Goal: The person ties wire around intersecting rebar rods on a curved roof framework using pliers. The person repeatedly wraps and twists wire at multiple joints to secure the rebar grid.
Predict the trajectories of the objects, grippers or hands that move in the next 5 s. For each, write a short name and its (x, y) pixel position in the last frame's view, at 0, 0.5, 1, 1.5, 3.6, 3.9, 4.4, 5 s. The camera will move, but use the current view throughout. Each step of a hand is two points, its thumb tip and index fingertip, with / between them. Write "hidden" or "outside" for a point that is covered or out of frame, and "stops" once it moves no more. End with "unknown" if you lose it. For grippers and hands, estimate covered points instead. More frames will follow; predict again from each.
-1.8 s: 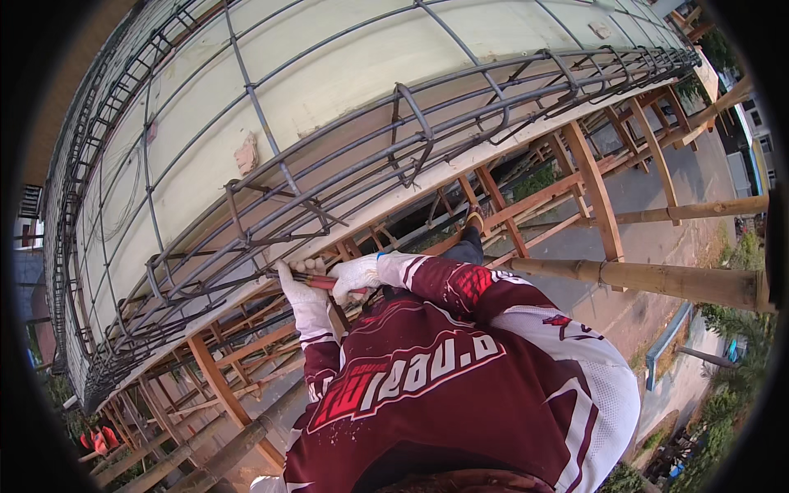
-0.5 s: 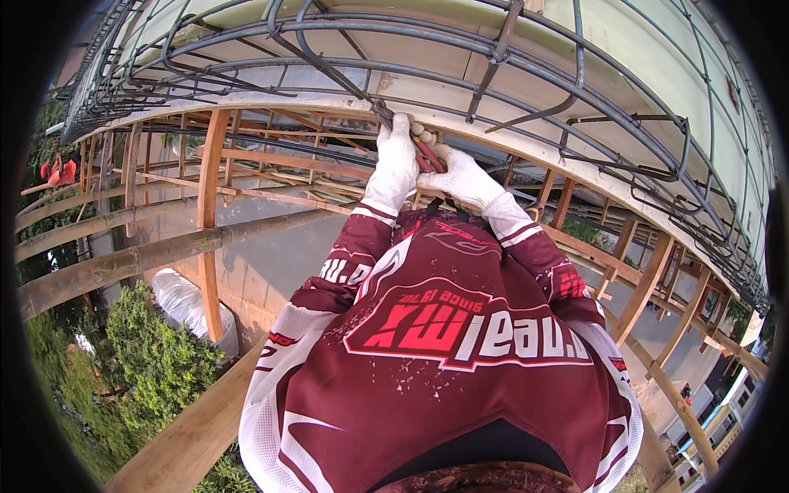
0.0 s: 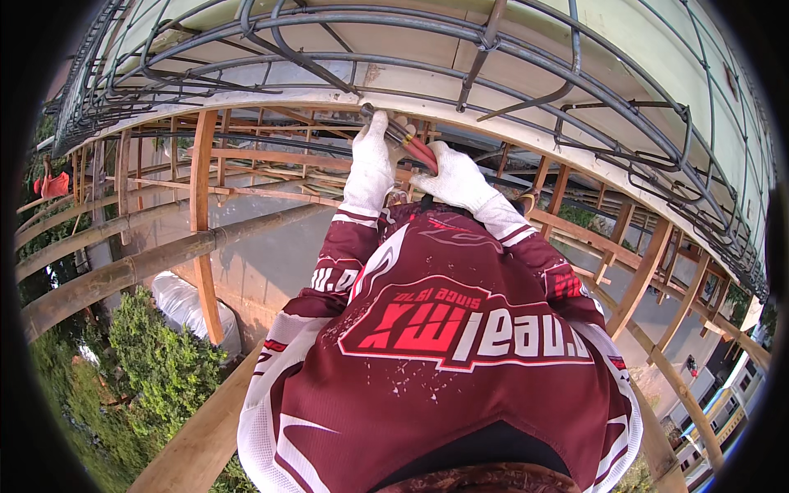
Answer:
red-handled pliers: (402, 136) (396, 135) (384, 153) (389, 151) (381, 130) (421, 143) (440, 151) (497, 166)
short piece of tie wire: hidden hidden hidden hidden (517, 166) (524, 175) (500, 179) (524, 165)
left hand: (377, 111)/(388, 111) (375, 91)/(391, 102) (346, 105)/(354, 130) (372, 103)/(368, 131) (412, 116)/(410, 108) (448, 129)/(445, 131) (468, 155)/(469, 151) (512, 174)/(513, 166)
right hand: (415, 180)/(432, 157) (421, 180)/(432, 166) (464, 173)/(458, 172) (464, 206)/(465, 198) (505, 201)/(509, 190) (536, 200)/(537, 188) (515, 210)/(518, 191) (501, 193)/(501, 179)

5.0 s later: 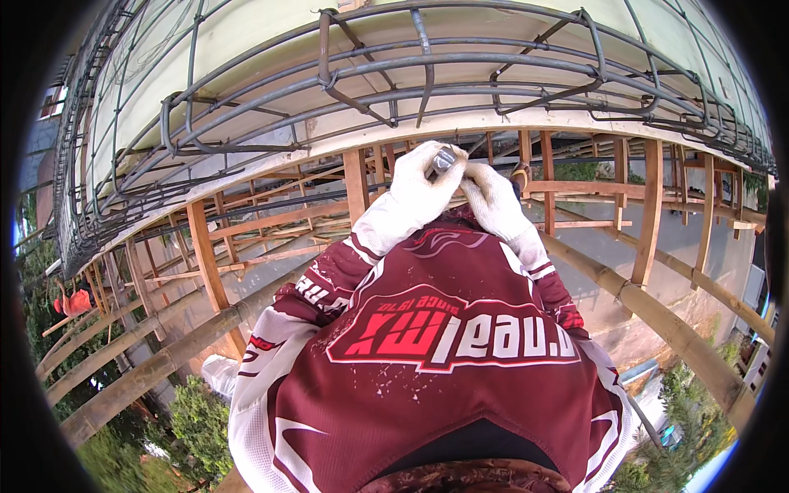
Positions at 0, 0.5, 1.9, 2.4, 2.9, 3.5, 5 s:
red-handled pliers: (441, 164) (437, 156) (160, 74) (102, 198) hidden hidden hidden
short piece of tie wire: (473, 150) (459, 135) (426, 146) (337, 148) (219, 193) (281, 178) (266, 150)
left hand: (461, 165)/(460, 157) (457, 157)/(457, 150) (160, 70)/(144, 87) (176, 210)/(165, 188) (219, 211)/(207, 196) (276, 200)/(269, 183) (267, 149)/(268, 139)
right hand: (465, 185)/(460, 172) (466, 180)/(461, 159) (440, 176)/(428, 161) (385, 182)/(367, 171) (327, 217)/(308, 202) (340, 209)/(329, 200) (245, 126)/(244, 138)

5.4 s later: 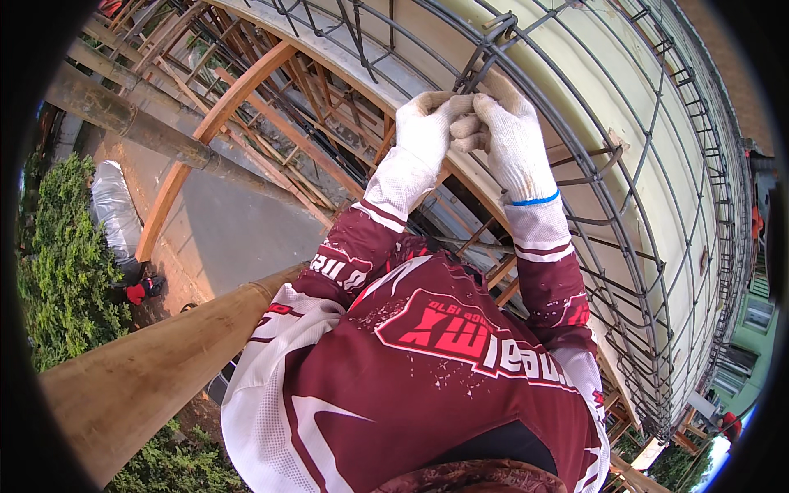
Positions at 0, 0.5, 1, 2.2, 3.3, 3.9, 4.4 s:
right hand: (482, 97)/(476, 73) (478, 94)/(475, 71) (486, 83)/(475, 78) (466, 94)/(473, 84) (454, 135)/(470, 115) (458, 118)/(453, 107) (464, 135)/(460, 126)

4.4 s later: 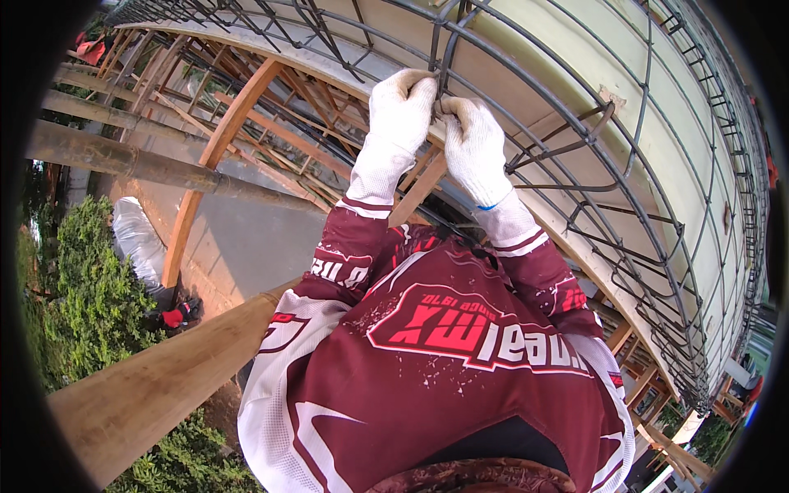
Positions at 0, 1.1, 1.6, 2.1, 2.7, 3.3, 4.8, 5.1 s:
short piece of tie wire: (439, 94) (444, 81) (443, 87) (438, 79) (445, 76) (436, 91) stops
left hand: (431, 85)/(433, 80) (444, 87)/(433, 84) (445, 85)/(435, 86) (450, 95)/(436, 85) (444, 84)/(434, 82) (431, 96)/(427, 87) (394, 128)/(394, 117) outside
right hand: (451, 118)/(445, 110) (456, 98)/(447, 85) (452, 123)/(454, 102) (453, 85)/(444, 68) (463, 72)/(472, 76) (448, 86)/(454, 80) (448, 87)/(425, 91) (455, 117)/(425, 116)

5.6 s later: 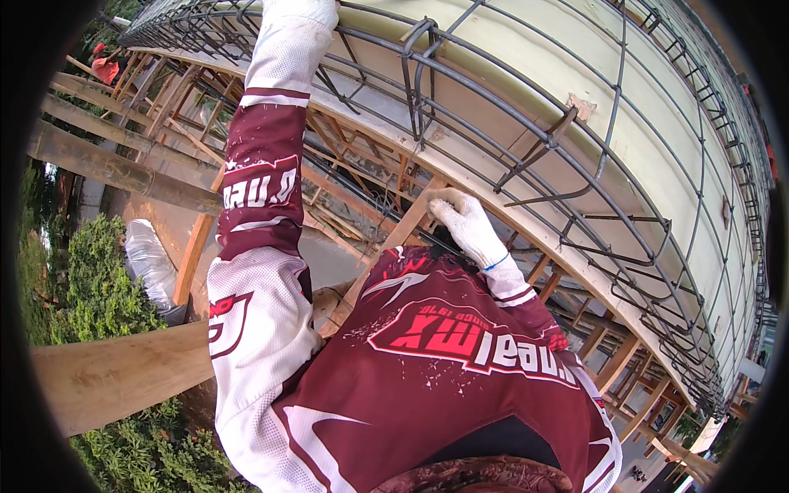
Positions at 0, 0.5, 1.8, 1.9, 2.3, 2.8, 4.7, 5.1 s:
red-handled pliers: (305, 11) (267, 26) (439, 188) (439, 189) (427, 178) (423, 174) (435, 185) (422, 192)
short piece of tie wire: (419, 139) (419, 139) (417, 124) (419, 126) (420, 114) (419, 106) hidden hidden
left hand: outside (288, 17)/outside (402, 131)/(407, 125) (402, 131)/(407, 125) (401, 127)/(405, 123) (419, 136)/(424, 131) (442, 139)/(442, 146) (439, 130)/(438, 148)
right hand: (435, 204)/(428, 197) (418, 219)/(413, 190) (449, 236)/(428, 201) (448, 238)/(431, 204) (425, 214)/(412, 198) (416, 200)/(407, 190) (422, 211)/(439, 186) (421, 210)/(405, 220)

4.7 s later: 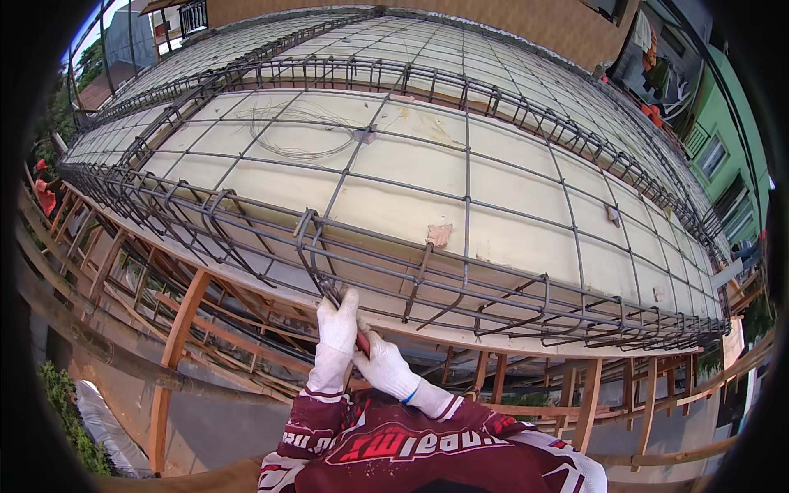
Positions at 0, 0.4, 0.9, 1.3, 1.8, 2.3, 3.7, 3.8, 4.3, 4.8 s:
right hand: (350, 353)/(357, 329) (348, 353)/(339, 364) (352, 351)/(354, 347) (354, 364)/(361, 333) (365, 344)/(349, 358) (356, 358)/(375, 334) (373, 343)/(369, 343) (385, 328)/(362, 355) (380, 340)/(369, 343) (378, 362)/(387, 325)

